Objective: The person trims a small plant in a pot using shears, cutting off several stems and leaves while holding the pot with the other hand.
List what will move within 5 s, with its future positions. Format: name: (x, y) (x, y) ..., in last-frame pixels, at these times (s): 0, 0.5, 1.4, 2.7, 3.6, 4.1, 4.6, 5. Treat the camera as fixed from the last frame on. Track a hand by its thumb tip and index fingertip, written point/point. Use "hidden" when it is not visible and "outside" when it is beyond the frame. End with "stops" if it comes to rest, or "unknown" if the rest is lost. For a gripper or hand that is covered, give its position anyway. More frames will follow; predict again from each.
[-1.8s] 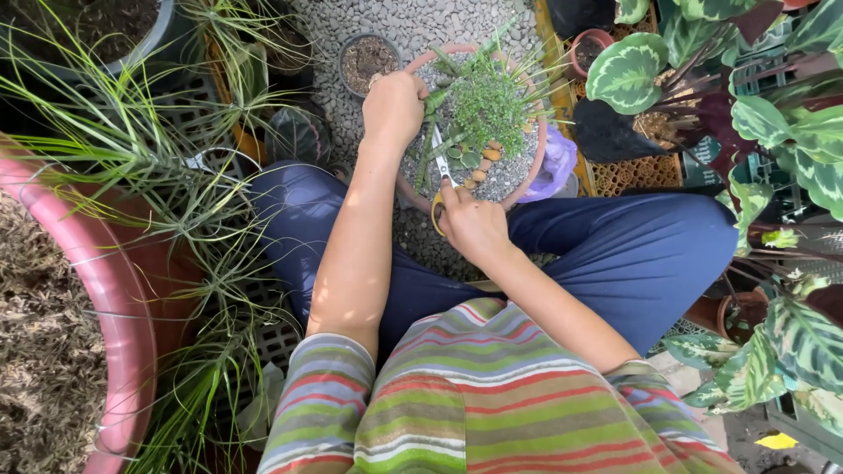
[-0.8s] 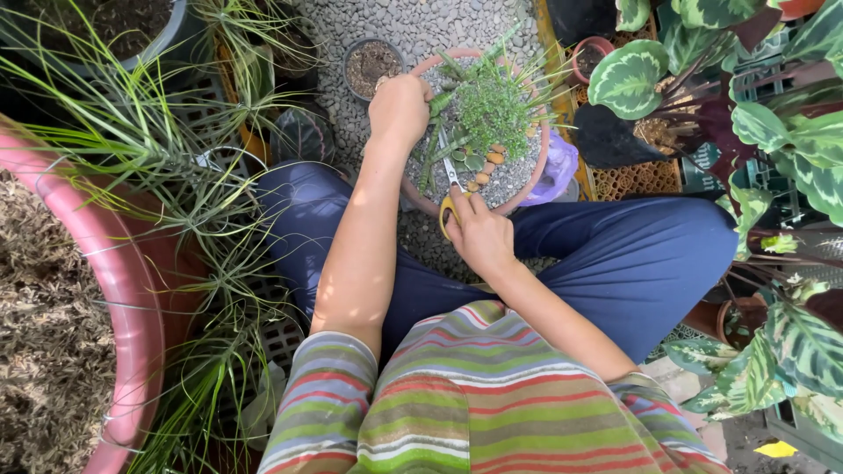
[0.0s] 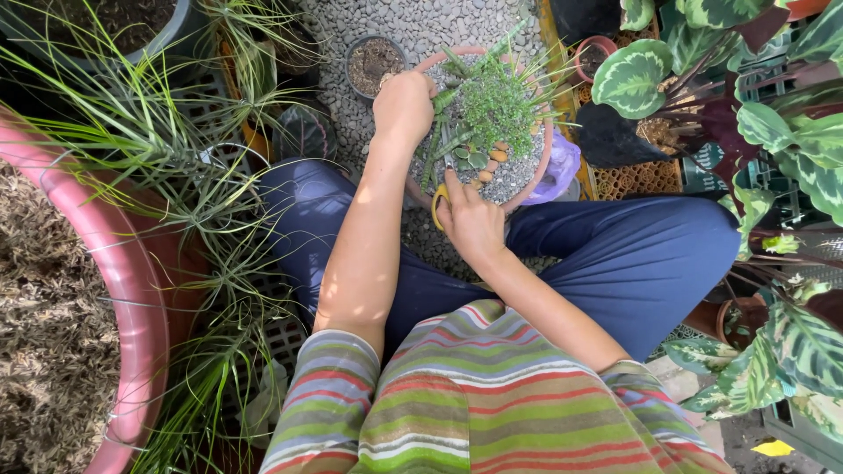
yellow-handled scissors: (448, 174) (452, 168) (467, 183) stops
left hand: (415, 104)/(429, 111) (410, 109)/(428, 115) (413, 105)/(424, 115) (406, 107)/(423, 108) (413, 105)/(429, 111) (421, 100)/(426, 114) (416, 100)/(439, 84) (417, 108)/(416, 93)
right hand: (445, 198)/(449, 170) (447, 195)/(455, 165) (477, 209)/(474, 187) (473, 219)/(473, 195) (475, 212)/(474, 191) (472, 215)/(475, 185) stops

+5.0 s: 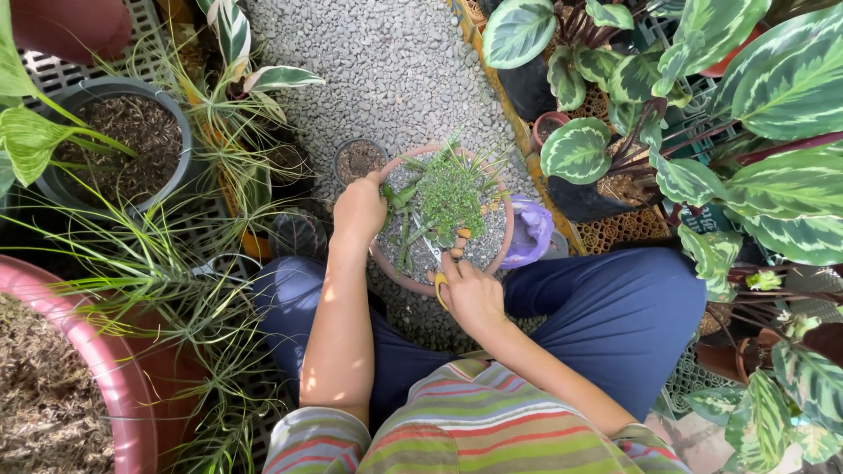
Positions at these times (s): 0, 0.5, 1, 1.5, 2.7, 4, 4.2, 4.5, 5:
yellow-handled scissors: (437, 257) (438, 259) (433, 257) (436, 257) (431, 252) (427, 256) (421, 255) stops
left hand: (380, 200)/(378, 187) (377, 206)/(386, 185) (375, 207)/(384, 190) (374, 205)/(390, 177) (379, 202)/(385, 186) (357, 222)/(350, 216) (360, 228)/(340, 212) (366, 227)/(337, 214) (367, 224)/(332, 212)
right hand: (443, 285)/(444, 254) (443, 287)/(446, 252) (452, 285)/(440, 257) (450, 288)/(442, 258) (439, 283)/(436, 253) (450, 280)/(433, 254) (444, 280)/(427, 254) stops

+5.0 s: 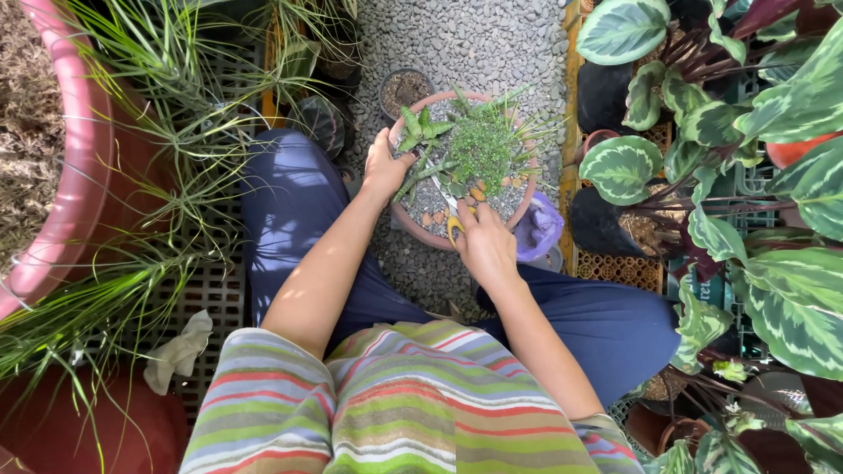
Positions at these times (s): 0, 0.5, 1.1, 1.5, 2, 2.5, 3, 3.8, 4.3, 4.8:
left hand: (416, 155)/(387, 129) (406, 156)/(399, 128) (409, 150)/(401, 136) (411, 150)/(405, 136) (415, 146)/(407, 136) (411, 150)/(413, 139) (410, 150)/(409, 117) (408, 144)/(415, 121) (405, 145)/(414, 130) (408, 148)/(412, 137)
right hand: (461, 238)/(461, 205) (463, 230)/(457, 200) (462, 233)/(457, 202) (459, 236)/(456, 206) (449, 241)/(451, 210) (440, 234)/(447, 202) (438, 227)/(448, 197) (454, 238)/(461, 207) (469, 230)/(464, 203) (464, 234)/(461, 206)

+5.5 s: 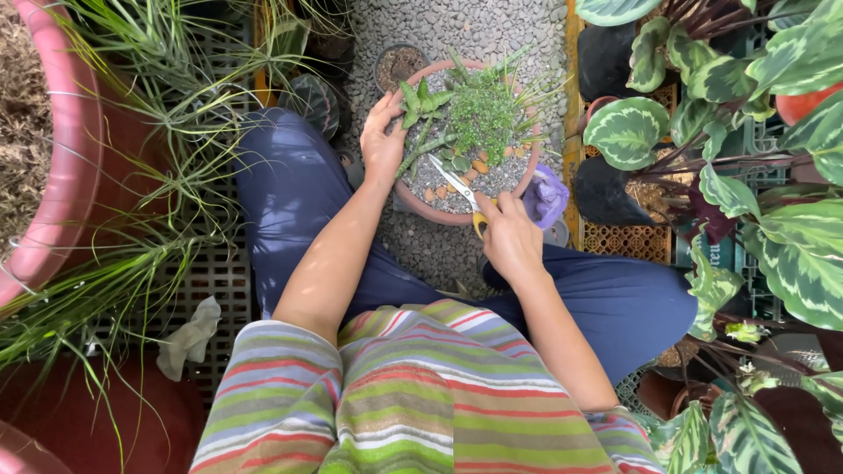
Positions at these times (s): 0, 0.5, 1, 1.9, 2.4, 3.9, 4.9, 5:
yellow-handled scissors: (469, 196) (464, 204) (462, 202) (449, 212) (443, 212) (553, 174) (427, 40) (427, 41)
left hand: (411, 117)/(405, 109) (411, 115)/(405, 108) (409, 117)/(404, 109) (408, 114)/(403, 107) (402, 120)/(408, 103) (549, 152)/(549, 115) (422, 5)/(435, 30) (423, 8)/(436, 33)
right hand: (489, 229)/(478, 197) (482, 238)/(471, 206) (480, 237)/(470, 206) (468, 244)/(456, 214) (467, 239)/(452, 211) (544, 189)/(562, 148) (520, 191)/(528, 179) (519, 190)/(528, 178)

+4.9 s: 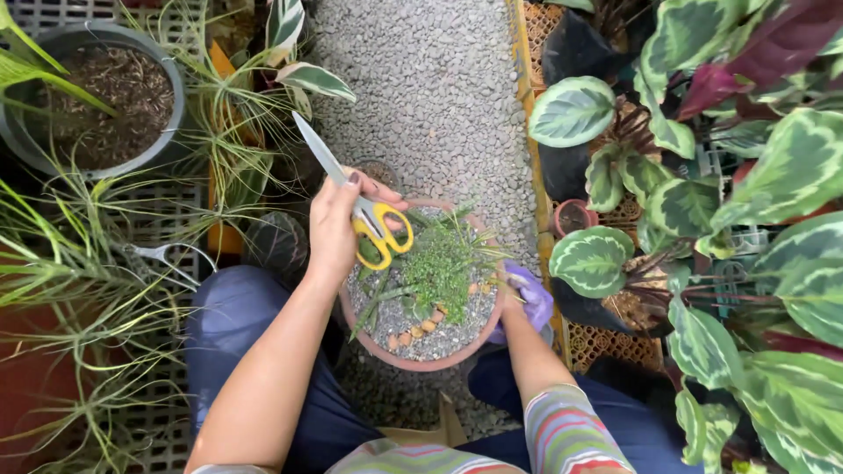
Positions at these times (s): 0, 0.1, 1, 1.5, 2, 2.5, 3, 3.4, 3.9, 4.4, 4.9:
yellow-handled scissors: (360, 204) (359, 205) (349, 228) (356, 239) (358, 245) (377, 304) (438, 375) (440, 370) (429, 381) (422, 352) (415, 356)
left hand: (351, 176)/(368, 193) (352, 179)/(369, 195) (340, 205)/(359, 216) (337, 220)/(357, 224) (341, 224)/(365, 222) (364, 277)/(394, 289) (436, 386)/(455, 360) (358, 370)/(354, 359) (360, 321)/(322, 308) (351, 317)/(319, 302) (343, 315)/(317, 298)
right hand: (491, 284)/(499, 270) (490, 284)/(499, 270) (518, 311)/(521, 304) (449, 359)/(441, 343) (430, 347)/(426, 323) (467, 362)/(448, 348) (451, 392)/(445, 358) (449, 387)/(455, 365) (446, 410)/(435, 374) (437, 381)/(430, 349) (430, 383)/(422, 351)

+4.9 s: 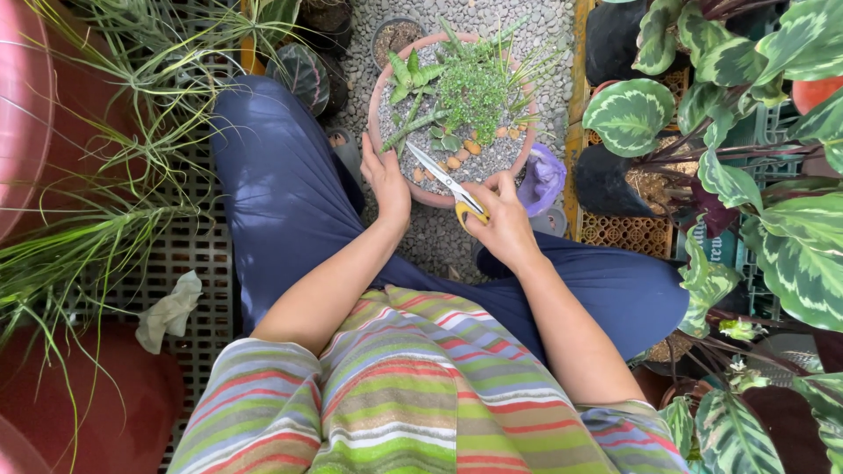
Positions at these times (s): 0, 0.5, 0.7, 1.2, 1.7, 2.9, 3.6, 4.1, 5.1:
yellow-handled scissors: (457, 191) (455, 198) (455, 197) (453, 198) (458, 188) (451, 191) (443, 187) (437, 163) (430, 157)
left hand: (389, 149)/(363, 133) (393, 147)/(363, 127) (383, 139)/(366, 127) (393, 138)/(367, 126) (394, 141)/(367, 128) (388, 129)/(363, 107) (397, 106)/(384, 83) (425, 103)/(406, 87) (407, 88)/(429, 69)
right hand: (469, 217)/(464, 186) (467, 223)/(460, 194) (468, 222)/(459, 193) (466, 222)/(458, 196) (469, 215)/(466, 186) (465, 217)/(458, 189) (453, 221)/(449, 192) (433, 197)/(440, 170) (426, 190)/(432, 159)

